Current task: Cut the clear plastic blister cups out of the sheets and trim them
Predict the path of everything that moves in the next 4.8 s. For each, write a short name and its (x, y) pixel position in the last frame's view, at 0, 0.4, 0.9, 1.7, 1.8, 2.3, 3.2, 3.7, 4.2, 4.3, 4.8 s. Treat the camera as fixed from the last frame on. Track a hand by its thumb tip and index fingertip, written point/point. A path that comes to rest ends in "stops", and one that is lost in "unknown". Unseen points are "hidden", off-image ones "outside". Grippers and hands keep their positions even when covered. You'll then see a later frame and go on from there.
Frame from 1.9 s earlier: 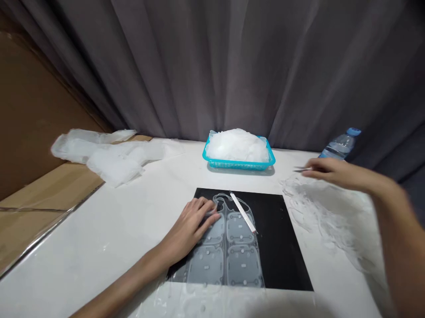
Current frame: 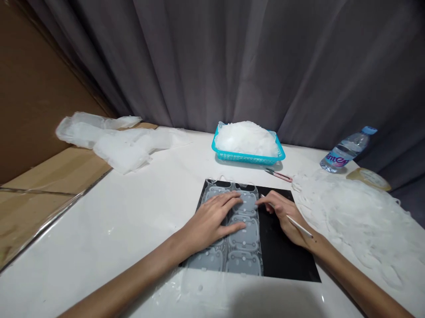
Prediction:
white craft knife: (292, 221) (278, 224) (276, 224) (274, 233) (276, 235) (277, 224) (277, 232) (273, 237) (279, 241) (289, 186) (286, 183)
clear plastic blister cup: (245, 203) (245, 203) (245, 203) (245, 203) (245, 203) (245, 203) (245, 203) (245, 203) (243, 201) (257, 179) (238, 192)
left hand: (245, 226)/(244, 202) (247, 226)/(247, 202) (246, 226)/(247, 204) (246, 226)/(246, 203) (246, 226)/(246, 203) (247, 226)/(246, 204) (247, 227)/(246, 206) (248, 226)/(246, 207) (246, 224)/(239, 191) (246, 224)/(241, 191) (248, 212)/(237, 171)
right hand: (275, 205)/(258, 207) (255, 220)/(251, 217) (255, 221)/(256, 223) (255, 223)/(253, 227) (256, 222)/(254, 228) (254, 220)/(253, 223) (255, 222)/(252, 227) (252, 221)/(245, 219) (257, 205)/(251, 202) (275, 177)/(267, 177) (255, 186)/(248, 188)

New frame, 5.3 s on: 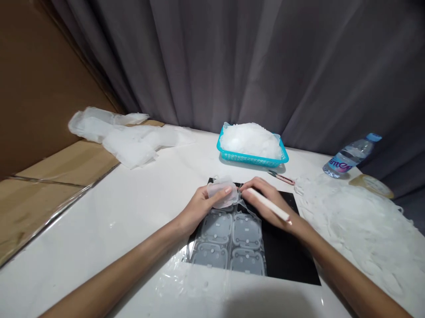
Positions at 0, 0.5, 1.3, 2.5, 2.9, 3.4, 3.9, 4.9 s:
white craft knife: (267, 203) (262, 216) (267, 204) (271, 216) (272, 211) (273, 210) (288, 192) (270, 167)
clear plastic blister cup: (222, 194) (222, 198) (221, 189) (229, 207) (230, 205) (232, 203) (249, 179) hidden
left hand: (234, 188)/(239, 191) (237, 199)/(229, 200) (228, 182)/(225, 184) (238, 198)/(231, 198) (238, 198)/(231, 194) (234, 191)/(232, 194) (229, 187)/(228, 192) (243, 233)/(241, 204)
right hand: (245, 190)/(244, 193) (237, 206)/(238, 210) (254, 188)/(252, 185) (243, 200)/(245, 207) (246, 197)/(246, 204) (246, 194)/(248, 204) (263, 171)/(263, 179) (261, 154)/(259, 159)

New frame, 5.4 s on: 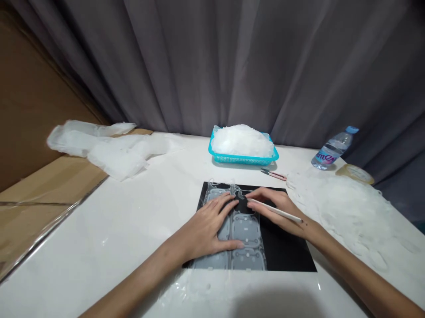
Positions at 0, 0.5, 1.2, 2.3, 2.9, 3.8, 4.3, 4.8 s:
white craft knife: (274, 209) (247, 216) (242, 218) (248, 232) (254, 187) (249, 201) (246, 205) (246, 214)
clear plastic blister cup: (218, 196) (216, 203) (215, 205) (215, 203) (213, 194) (207, 200) (206, 204) (190, 187)
left hand: (243, 249)/(240, 202) (215, 223)/(221, 192) (219, 226)/(224, 195) (219, 227)/(219, 183) (224, 201)/(222, 192) (219, 197)/(215, 196) (221, 196)/(215, 201) (197, 177)/(191, 185)
right hand: (252, 202)/(247, 197) (229, 215)/(227, 216) (224, 219)/(224, 221) (232, 198)/(224, 198) (228, 187)/(219, 183) (223, 198)/(225, 200) (219, 203)/(222, 205) (223, 201)/(228, 208)

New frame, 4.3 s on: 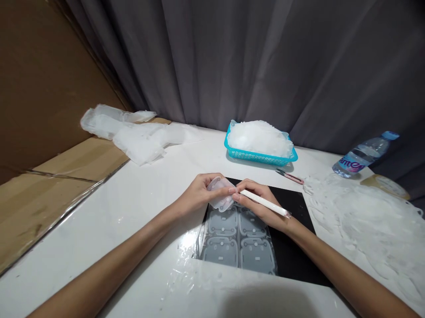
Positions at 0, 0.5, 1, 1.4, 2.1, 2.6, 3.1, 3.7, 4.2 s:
white craft knife: (262, 201) (261, 211) (273, 198) (280, 199) (275, 195) (278, 195) (313, 140) (304, 145) (304, 235)
clear plastic blister cup: (221, 194) (205, 176) (227, 188) (231, 193) (229, 194) (231, 193) (301, 119) (286, 137) hidden
left hand: (236, 189)/(229, 193) (213, 166)/(206, 174) (234, 179)/(232, 183) (237, 183)/(233, 186) (235, 181)/(235, 188) (236, 183)/(235, 188) (241, 219)/(244, 195) (242, 225)/(234, 187) (243, 202)/(238, 189)
right hand: (234, 195)/(236, 198) (237, 194)/(241, 202) (250, 182)/(244, 181) (249, 184)/(245, 191) (242, 186)/(242, 190) (246, 185)/(242, 190) (302, 122)/(299, 129) (292, 129)/(285, 136) (273, 228)/(268, 223)

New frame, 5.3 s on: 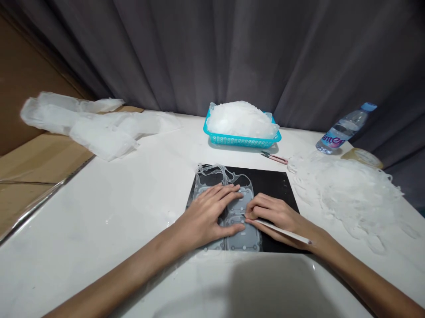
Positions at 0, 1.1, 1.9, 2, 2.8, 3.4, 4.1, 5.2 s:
white craft knife: (279, 230) (328, 157) (300, 171) (306, 167) (293, 178) (296, 181) (299, 182) (309, 229)
clear plastic blister cup: (240, 201) (297, 161) (239, 197) (238, 196) (239, 198) (238, 193) (235, 192) (238, 211)
left hand: (244, 228)/(243, 198) (245, 228)/(238, 179) (235, 193)/(250, 190) (234, 192)/(250, 187) (237, 204)/(251, 191) (242, 203)/(248, 186) (242, 207)/(241, 190) (242, 212)/(234, 207)
right hand: (252, 222)/(252, 226) (297, 138)/(293, 144) (264, 175)/(250, 162) (268, 167)/(258, 165) (255, 182)/(259, 189) (256, 184)/(257, 188) (256, 183)/(258, 188) (253, 207)/(250, 210)

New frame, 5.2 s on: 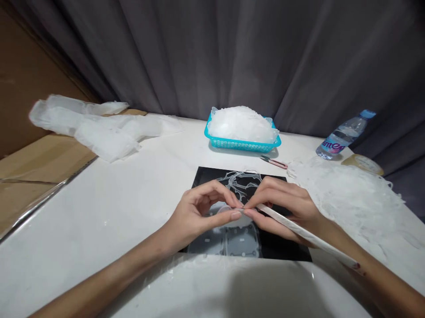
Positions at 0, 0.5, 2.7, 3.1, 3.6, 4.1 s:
red-handled thread snips: (274, 163) (274, 163) (271, 163) (269, 166) (271, 156) (249, 192)
white craft knife: (305, 235) (302, 249) (261, 215) stops
clear plastic blister cup: (234, 215) (222, 215) (237, 214) (236, 220) (228, 219) (218, 212)
left hand: (240, 216)/(232, 211) (234, 222)/(236, 214) (231, 229)/(244, 231) (241, 213)/(235, 211) (241, 209)/(238, 213) (231, 198)/(223, 207)
right hand: (251, 212)/(247, 214) (250, 219)/(250, 216) (273, 168)/(273, 162) (272, 168)/(271, 166) (278, 160)/(271, 160) (251, 200)/(236, 184)

